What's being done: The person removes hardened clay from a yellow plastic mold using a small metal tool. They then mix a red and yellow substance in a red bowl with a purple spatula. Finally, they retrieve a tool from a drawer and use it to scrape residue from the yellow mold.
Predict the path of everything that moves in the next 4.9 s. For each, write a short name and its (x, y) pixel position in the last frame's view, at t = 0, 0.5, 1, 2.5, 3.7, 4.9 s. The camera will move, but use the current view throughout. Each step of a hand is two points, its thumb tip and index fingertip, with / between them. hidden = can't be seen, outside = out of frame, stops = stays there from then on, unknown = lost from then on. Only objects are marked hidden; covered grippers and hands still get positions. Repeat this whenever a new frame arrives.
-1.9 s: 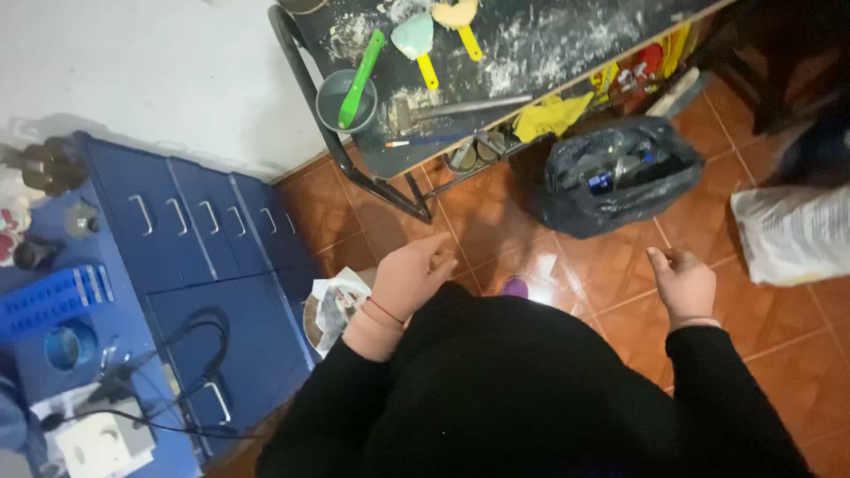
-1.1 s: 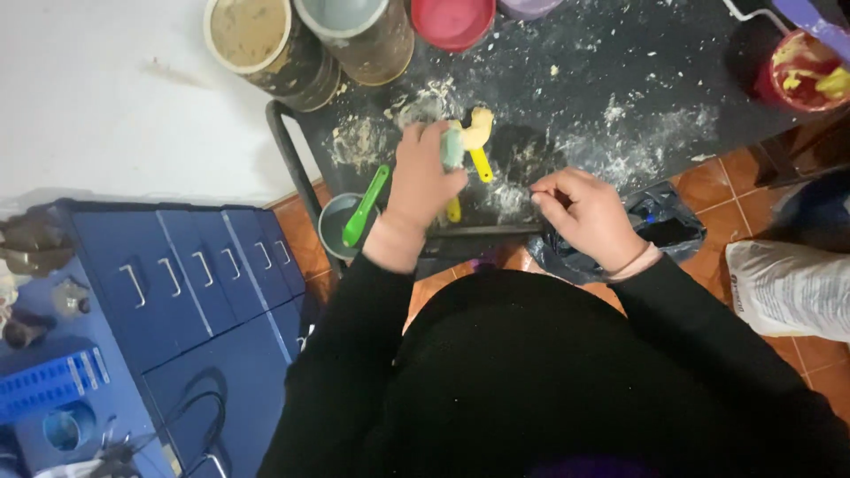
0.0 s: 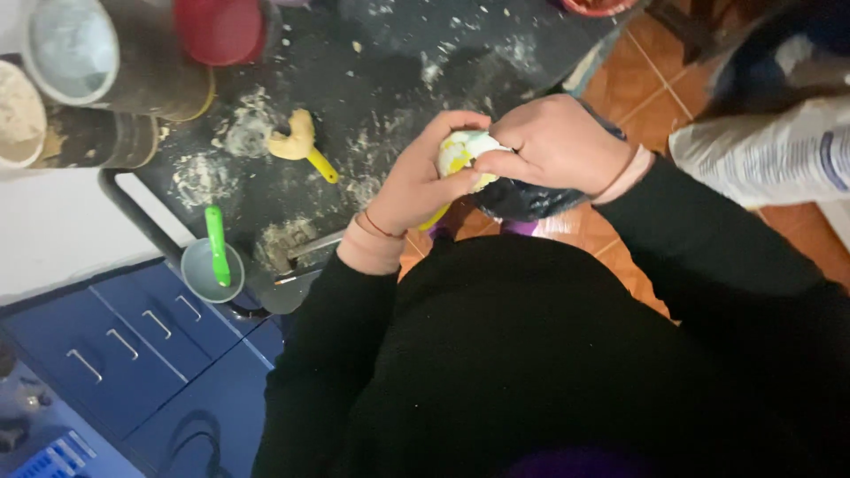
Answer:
yellow dental tray with white impression material: (464, 161) (530, 166) (532, 140) (572, 192) (581, 166) (578, 153)
left hand: (478, 180)/(482, 123) (520, 182)/(540, 142) (515, 153)/(524, 105) (551, 203)/(568, 161) (551, 180)/(557, 138) (553, 171)/(575, 133)
right hand: (481, 167)/(510, 156) (538, 174)/(557, 180) (583, 145)/(591, 145) (564, 171)/(585, 175) (573, 183)/(604, 149) (597, 167)/(602, 130)

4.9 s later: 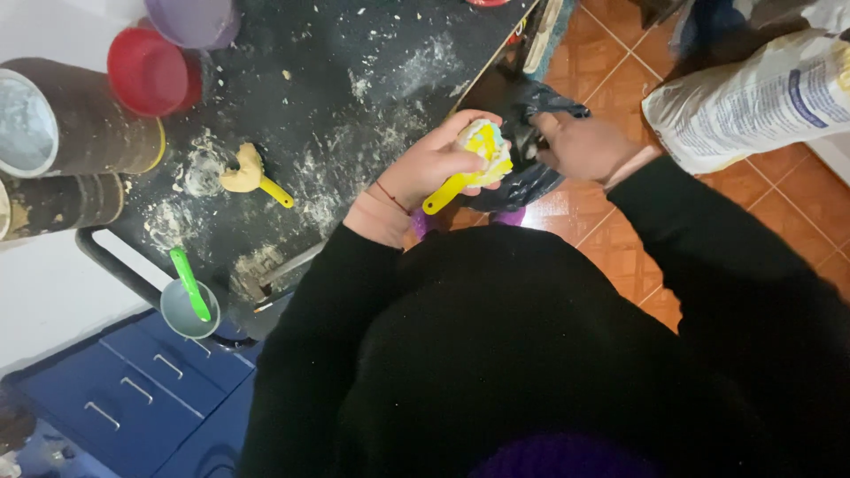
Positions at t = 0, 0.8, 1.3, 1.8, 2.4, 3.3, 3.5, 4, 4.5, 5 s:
yellow dental tray with white impression material: (481, 151) (381, 131) (326, 143) (316, 141) (313, 162) (309, 169) (311, 167) (334, 164) (351, 163) (322, 160)
mint-green dental cast: hidden (360, 137) (312, 153) (306, 157) (298, 166) (296, 173) (299, 169) (324, 168) (348, 168) (311, 165)
left hand: (481, 168)/(500, 127) (390, 174)/(324, 95) (335, 195)/(262, 122) (319, 208)/(249, 133) (310, 186)/(268, 132) (318, 184)/(279, 136) (315, 176)/(278, 137) (340, 177)/(301, 146) (366, 176)/(329, 144) (334, 182)/(304, 129)
right hand: (540, 154)/(539, 116) (399, 121)/(375, 102) (335, 95)/(319, 106) (319, 89)/(306, 113) (307, 132)/(298, 140) (293, 148)/(288, 141) (301, 149)/(292, 141) (329, 143)/(322, 144) (332, 150)/(335, 149) (315, 152)/(308, 141)

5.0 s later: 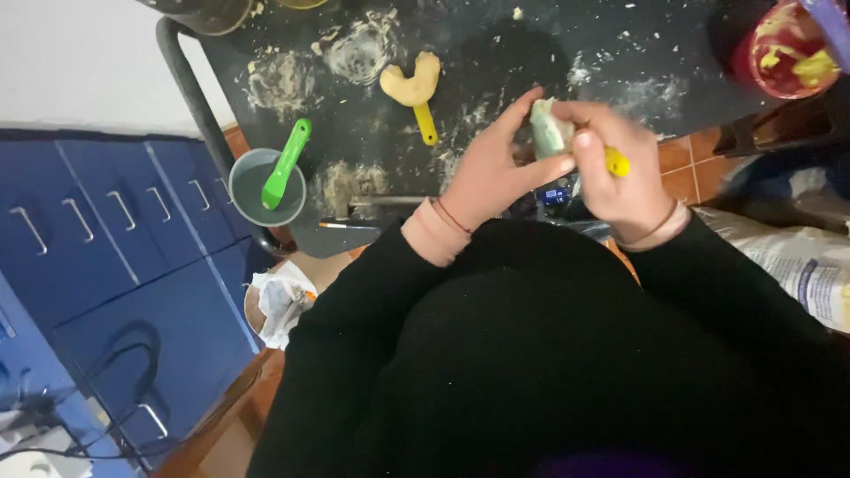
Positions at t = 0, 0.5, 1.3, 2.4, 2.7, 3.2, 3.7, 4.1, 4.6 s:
yellow dental tray with white impression material: (562, 135) (565, 136) (580, 138) (568, 117) (566, 129) (566, 123) (565, 132) (562, 123) (557, 124)
mint-green dental cast: (545, 133) (552, 138) (565, 134) (550, 125) (549, 134) (550, 132) (548, 141) (545, 133) (543, 133)
left hand: (565, 165)/(544, 89) (571, 176)/(562, 100) (541, 142)/(539, 114) (581, 159)/(550, 84) (579, 168)/(552, 93) (583, 159)/(549, 98) (577, 170)/(544, 101) (577, 161)/(540, 102) (573, 158)/(537, 103)
right hand: (583, 129)/(565, 109) (585, 150)/(574, 126) (601, 135)/(580, 119) (599, 121)/(585, 104) (590, 135)/(575, 119) (596, 120)/(578, 108) (588, 135)/(573, 123) (591, 121)/(577, 109) (584, 120)/(568, 113)

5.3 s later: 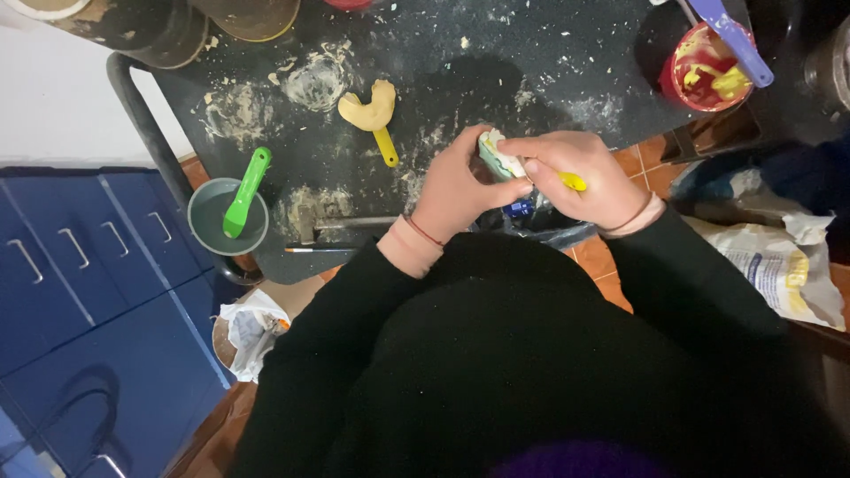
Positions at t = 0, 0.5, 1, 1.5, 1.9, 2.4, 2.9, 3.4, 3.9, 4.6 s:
yellow dental tray with white impression material: (506, 154) (510, 156) (517, 161) (513, 155) (595, 76) (584, 90) (583, 92) (644, 104) (644, 120) (578, 108)
mint-green dental cast: (494, 161) (497, 161) (502, 166) (498, 162) (490, 173) (485, 138) (515, 142) (496, 134) (495, 143) (530, 159)
left hand: (524, 188)/(502, 131) (529, 186)/(500, 136) (531, 191)/(504, 139) (530, 186)/(500, 136) (501, 204)/(498, 140) (435, 96)/(509, 106) (441, 68)/(541, 110) (426, 59)/(519, 96) (426, 75)/(506, 108) (514, 178)/(548, 131)
right hand: (527, 164)/(506, 148) (529, 161)/(509, 148) (535, 166)/(532, 168) (535, 156)/(516, 147) (629, 68)/(615, 57) (656, 81)/(611, 76) (636, 108)/(612, 88) (663, 137)/(664, 99) (669, 146)/(672, 117) (604, 130)/(610, 109)

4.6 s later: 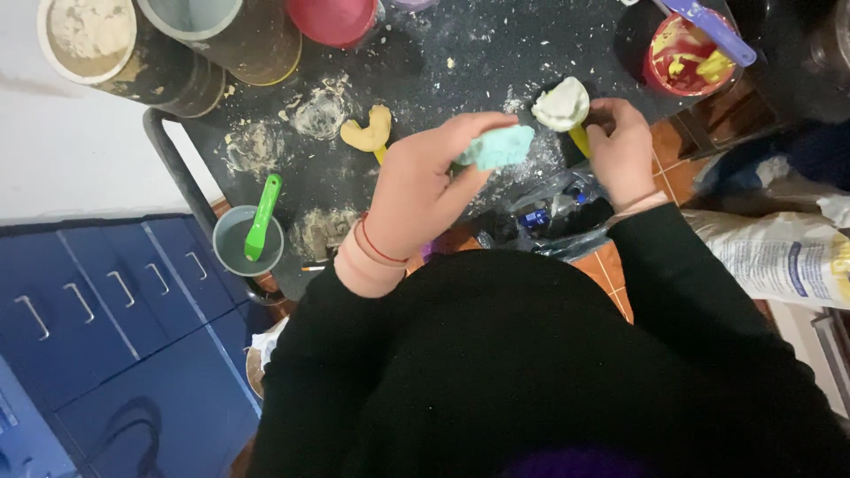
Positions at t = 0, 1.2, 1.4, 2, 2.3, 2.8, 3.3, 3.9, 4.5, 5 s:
mint-green dental cast: (497, 147) (619, 166) (644, 189) (678, 240) (696, 253) (712, 248) (706, 235) (687, 218) (664, 229) (652, 224)
left hand: (486, 168)/(508, 119) (591, 205)/(616, 122) (601, 234)/(631, 144) (622, 287)/(668, 197) (634, 295)/(680, 212) (641, 287)/(689, 202) (645, 278)/(699, 179) (632, 255)/(685, 181) (612, 221)/(671, 176) (602, 214)/(662, 170)
right hand: (594, 126)/(597, 105) (667, 162)/(662, 153) (708, 187)/(698, 171) (749, 244)/(737, 224) (775, 258)/(762, 239) (796, 266)/(783, 251) (782, 247)/(778, 235) (756, 224)/(749, 212) (730, 231)/(733, 223) (719, 229)/(724, 219)

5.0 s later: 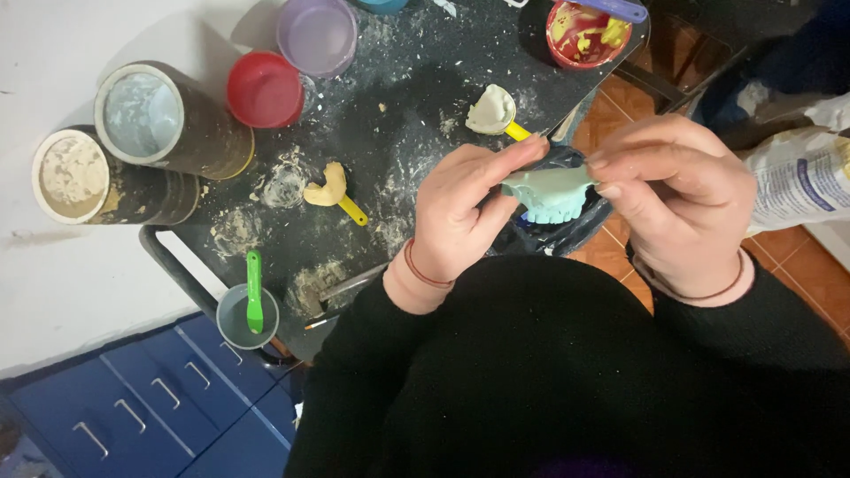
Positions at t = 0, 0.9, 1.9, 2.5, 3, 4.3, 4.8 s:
mint-green dental cast: (550, 191) (515, 202) (494, 206) (305, 212) (302, 233) (289, 247) (289, 247)
yellow dental tray with beige U-shaped cast: (329, 191) (329, 191) (329, 191) (329, 191) (315, 194) (420, 169) (425, 185)
left hand: (515, 195)/(536, 142) (524, 252)/(513, 139) (503, 253)/(503, 153) (346, 224)/(291, 188) (325, 244)/(280, 217) (451, 180)/(418, 128) (464, 195)/(426, 146)
right hand: (600, 177)/(604, 167) (534, 196)/(531, 165) (512, 203)/(513, 152) (498, 178)/(518, 141) (343, 204)/(307, 176) (449, 191)/(431, 157) (447, 199)/(430, 169)

